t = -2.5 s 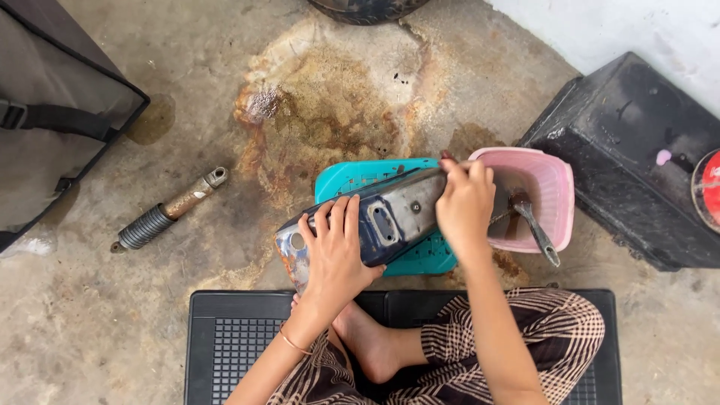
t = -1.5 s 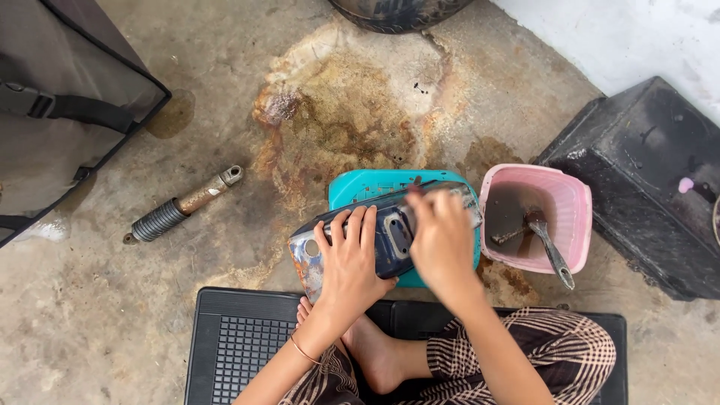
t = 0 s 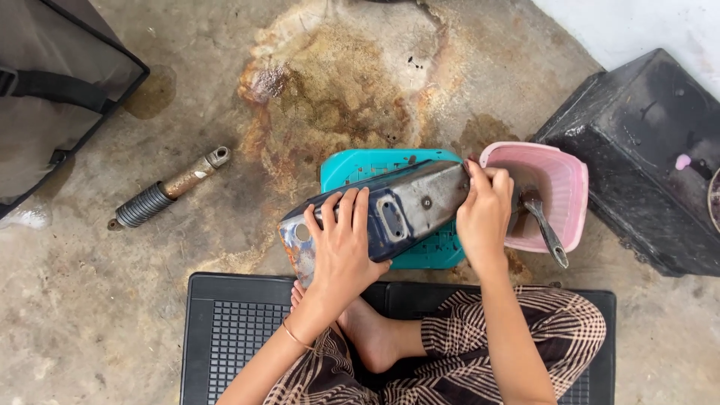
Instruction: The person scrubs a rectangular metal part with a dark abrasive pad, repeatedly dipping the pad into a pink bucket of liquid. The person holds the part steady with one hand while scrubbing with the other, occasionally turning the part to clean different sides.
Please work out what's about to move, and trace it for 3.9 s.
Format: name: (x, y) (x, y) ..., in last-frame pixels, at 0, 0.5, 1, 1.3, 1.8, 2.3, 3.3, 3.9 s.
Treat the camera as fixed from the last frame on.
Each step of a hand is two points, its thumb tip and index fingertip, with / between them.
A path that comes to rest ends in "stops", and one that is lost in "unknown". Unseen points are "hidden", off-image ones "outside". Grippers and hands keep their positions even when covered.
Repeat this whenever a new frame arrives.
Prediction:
blue and silver metal part: (380, 222) (378, 222) (378, 221) (377, 221) (374, 222) (373, 221) (403, 203) (401, 208)
dark red abrasive pad: (471, 162) (433, 198) (493, 180) (454, 194) (466, 185) (478, 179) (499, 159) (472, 191)
left hand: (382, 263)/(365, 192) (379, 266)/(364, 195) (377, 266)/(364, 193) (384, 266)/(367, 195) (325, 233)/(264, 201) (285, 218)/(278, 221) (337, 195)/(342, 202) (336, 204)/(338, 208)
right hand: (477, 182)/(468, 168) (445, 214)/(430, 198) (495, 194)/(491, 178) (460, 213)/(451, 195) (466, 208)/(457, 187) (482, 199)/(478, 175) (506, 171)/(501, 151) (476, 214)/(462, 194)

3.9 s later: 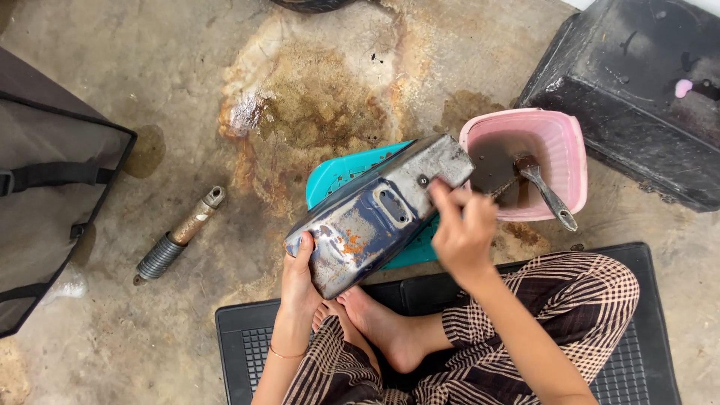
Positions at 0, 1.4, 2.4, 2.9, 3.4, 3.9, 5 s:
dark red abrasive pad: (440, 183) (459, 153) (399, 173) (420, 133) (376, 175) (403, 146) (375, 179)
left hand: (311, 227)/(319, 229) (313, 234)/(317, 237) (311, 239)/(318, 243) (309, 237)/(314, 242) stops
right hand: (448, 205)/(431, 188) (458, 176)/(444, 167) (418, 182)/(400, 177) (430, 161)/(415, 152) (408, 188)/(385, 182) (416, 170)/(396, 165) (404, 185)/(382, 186)

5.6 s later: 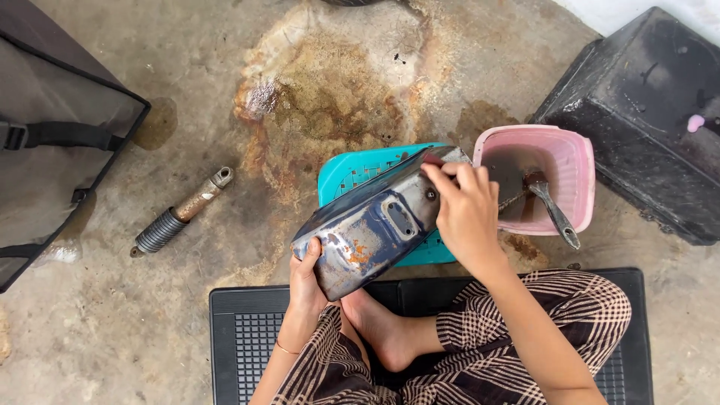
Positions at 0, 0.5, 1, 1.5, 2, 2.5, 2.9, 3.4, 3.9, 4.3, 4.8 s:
dark red abrasive pad: (433, 161) (467, 143) (471, 142) (472, 142) (472, 143) (473, 145) (472, 146) (470, 152) (440, 181) (441, 179) (479, 155)
left hand: (319, 230)/(321, 234) (319, 230)/(320, 235) (320, 232)/(323, 236) (320, 233)/(325, 236) (320, 232)/(324, 236) (316, 245)/(281, 240) (368, 263)/(329, 232) (394, 275)/(339, 220) stops
right hand: (452, 183)/(432, 167) (475, 169)/(460, 152) (477, 170)/(463, 151) (477, 170)/(463, 151) (477, 170)/(463, 151) (479, 180)/(465, 150) (476, 180)/(465, 150) (475, 187)/(462, 157) (452, 208)/(435, 183) (456, 202)/(437, 180) (484, 182)/(468, 163)

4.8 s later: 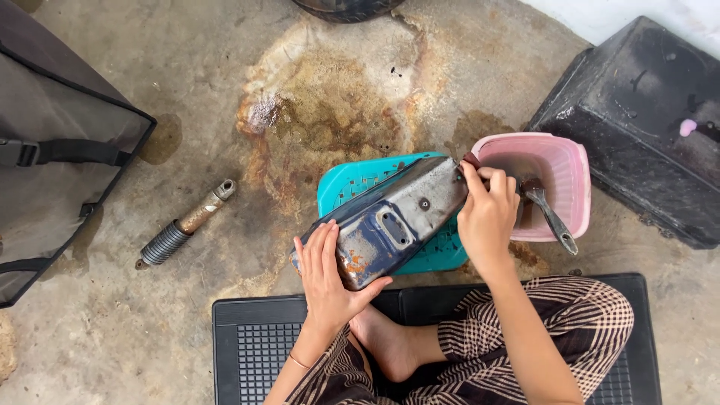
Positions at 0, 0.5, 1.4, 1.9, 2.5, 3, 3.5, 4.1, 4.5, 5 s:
dark red abrasive pad: (471, 161) (462, 172) (437, 211) (418, 228) (446, 205) (440, 205) (436, 209) (463, 190) (458, 185) (439, 202)
right hand: (477, 187)/(461, 169) (467, 203)/(453, 177) (442, 232)/(428, 214) (425, 246)/(413, 228) (449, 227)/(432, 211) (445, 227)/(425, 211) (439, 230)/(420, 216) (456, 216)/(442, 200) (456, 210)/(443, 194) (442, 223)/(425, 214)

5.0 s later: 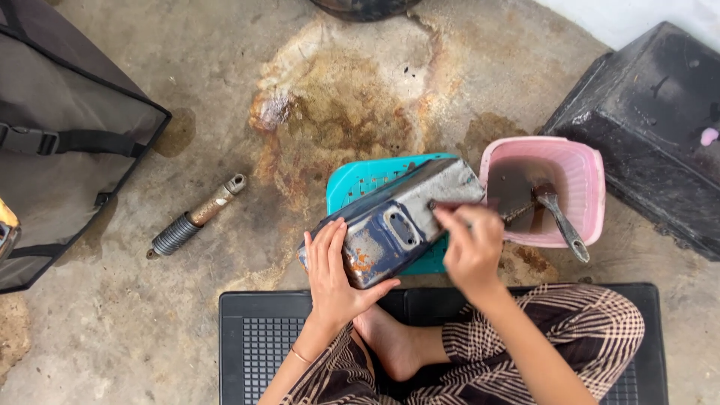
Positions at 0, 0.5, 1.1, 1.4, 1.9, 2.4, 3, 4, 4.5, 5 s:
dark red abrasive pad: (452, 206) (446, 218) (445, 220) (529, 169) (532, 205) (517, 209) (472, 184) (433, 214) (476, 183) (440, 214)
right hand: (454, 228)/(437, 218) (448, 228)/(430, 224) (445, 232)/(427, 228) (538, 173)/(539, 162) (544, 210)/(543, 197) (525, 211)/(523, 202) (471, 212)/(451, 208) (446, 223)/(432, 223) (467, 207)/(453, 205) (445, 231)/(431, 229)

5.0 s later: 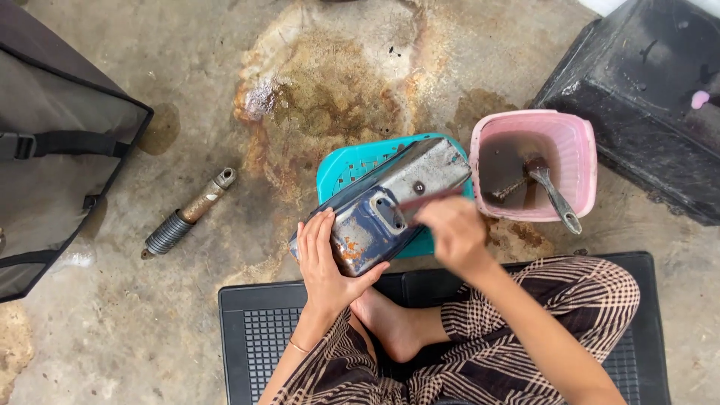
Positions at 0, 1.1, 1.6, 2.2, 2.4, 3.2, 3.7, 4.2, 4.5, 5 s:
dark red abrasive pad: (428, 200) (435, 179) (451, 178) (436, 189) (424, 205) (457, 171) (427, 187) (437, 158) (407, 157) (520, 152)
right hand: (433, 216)/(420, 216) (443, 202)/(432, 198) (452, 200)/(437, 196) (444, 210)/(429, 204) (433, 212)/(421, 206) (451, 194)/(437, 187) (436, 203)/(424, 199) (439, 177)/(429, 171) (422, 173)/(412, 168) (523, 162)/(522, 156)

